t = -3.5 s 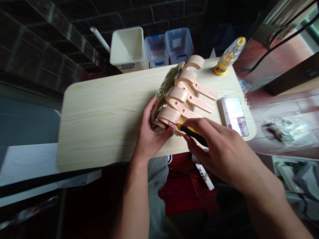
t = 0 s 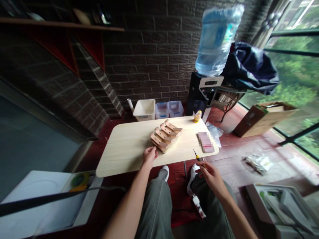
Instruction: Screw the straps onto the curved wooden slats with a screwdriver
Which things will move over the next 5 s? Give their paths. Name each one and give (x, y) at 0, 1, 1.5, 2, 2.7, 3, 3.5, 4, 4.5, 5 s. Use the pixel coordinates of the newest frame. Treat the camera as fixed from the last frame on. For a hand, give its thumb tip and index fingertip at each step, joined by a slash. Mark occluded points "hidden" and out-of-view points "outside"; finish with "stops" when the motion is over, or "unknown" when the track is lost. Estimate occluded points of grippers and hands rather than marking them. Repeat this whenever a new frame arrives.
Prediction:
yellow and black screwdriver: (199, 159) (189, 138) (188, 140) (188, 142) (188, 141) (190, 138) (180, 119) (169, 128) (168, 130) (169, 132)
left hand: (156, 144)/(154, 145) (158, 151)/(156, 145) (157, 154)/(148, 147) (155, 155)/(149, 149) (150, 156)/(148, 155) (146, 134)/(145, 135) (152, 130)/(154, 131) (159, 129)/(158, 129) stops
right hand: (199, 165)/(197, 166) (185, 145)/(186, 140) unknown

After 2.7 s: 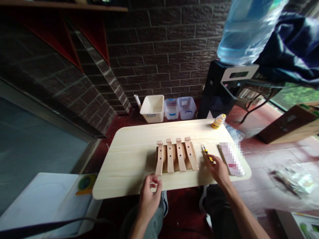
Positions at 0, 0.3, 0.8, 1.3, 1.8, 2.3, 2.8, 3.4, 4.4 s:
wooden rack with four curved slats: (176, 156) (176, 156) (177, 158) (182, 156) (180, 149) (181, 149) (178, 146) (174, 146) (178, 146)
yellow and black screwdriver: (207, 155) (210, 152) (201, 130) (185, 145) (183, 146) (184, 149) (181, 151) (181, 153) (186, 153)
left hand: (158, 178)/(154, 175) (153, 147)/(151, 146) (161, 142)/(163, 141) (170, 142)/(168, 139) (171, 141)/(167, 137) (173, 141)/(168, 140) (166, 141)/(164, 141) (164, 145)/(163, 141) (170, 148)/(165, 140)
right hand: (205, 159)/(207, 155) (209, 155)/(208, 153) (201, 132)/(204, 127) (186, 146)/(186, 142) (184, 148)/(183, 147) (186, 152)/(182, 150) (182, 153)/(179, 151) (181, 155)/(179, 152) (185, 156)/(184, 154)

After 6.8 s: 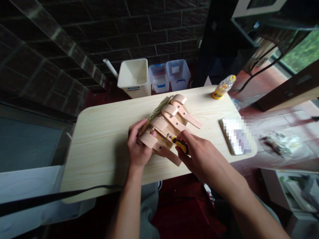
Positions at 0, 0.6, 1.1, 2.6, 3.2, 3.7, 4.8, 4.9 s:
yellow and black screwdriver: (178, 143) (179, 142) (180, 142) (180, 140) (181, 141) (181, 140) (186, 137) (185, 137)
right hand: (179, 148)/(179, 146) (176, 145)/(179, 145) (178, 145)/(179, 145) (179, 144)/(178, 142) (180, 145)/(181, 142) (180, 147)/(178, 141) (183, 142)/(183, 139) (182, 142)/(182, 138)

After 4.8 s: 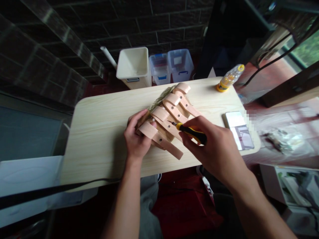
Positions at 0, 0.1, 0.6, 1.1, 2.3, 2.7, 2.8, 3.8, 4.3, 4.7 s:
wooden rack with four curved slats: (165, 118) (168, 120) stops
yellow and black screwdriver: (187, 130) (186, 130) (182, 133) (183, 135) (182, 134) (184, 131) (182, 132) (182, 131) (181, 134) (191, 130)
left hand: (156, 124)/(148, 112) (159, 125)/(150, 113) (160, 127)/(155, 114) (161, 128)/(158, 116) (161, 128)/(157, 116) stops
right hand: (184, 136)/(184, 132) (183, 136)/(183, 131) (182, 137)/(177, 137) (179, 137)/(179, 137) (178, 135)/(182, 135) (184, 136)/(182, 134) (184, 137)/(182, 134) (181, 139)/(180, 134) (180, 138)/(181, 136) (187, 135)/(191, 133)

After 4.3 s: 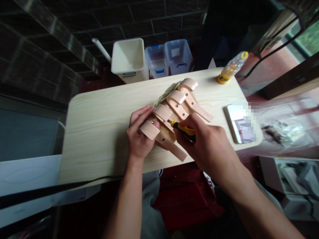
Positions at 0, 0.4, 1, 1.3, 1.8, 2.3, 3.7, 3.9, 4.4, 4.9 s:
yellow and black screwdriver: (181, 128) (192, 124) (202, 121) (202, 120) (202, 121) (202, 120) (199, 124) (200, 122) stops
right hand: (180, 132)/(182, 130) (189, 129)/(192, 126) (202, 126)/(200, 122) (201, 125)/(198, 124) (199, 124)/(200, 122) (203, 126)/(201, 123) (198, 129)/(200, 129) (198, 124)/(202, 126) (202, 129)/(200, 125) (199, 124)/(202, 123)

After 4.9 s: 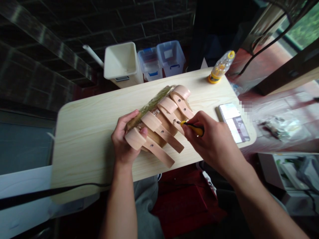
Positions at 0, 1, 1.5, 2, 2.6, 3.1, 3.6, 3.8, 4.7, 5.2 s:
right hand: (186, 129)/(189, 128) (185, 129)/(188, 126) (188, 133)/(188, 131) (185, 129)/(187, 126) (187, 128)/(190, 131) (192, 131)/(190, 127) (185, 126)/(182, 122) (185, 128)/(181, 124) (184, 128)/(176, 125) (179, 128)/(178, 123)

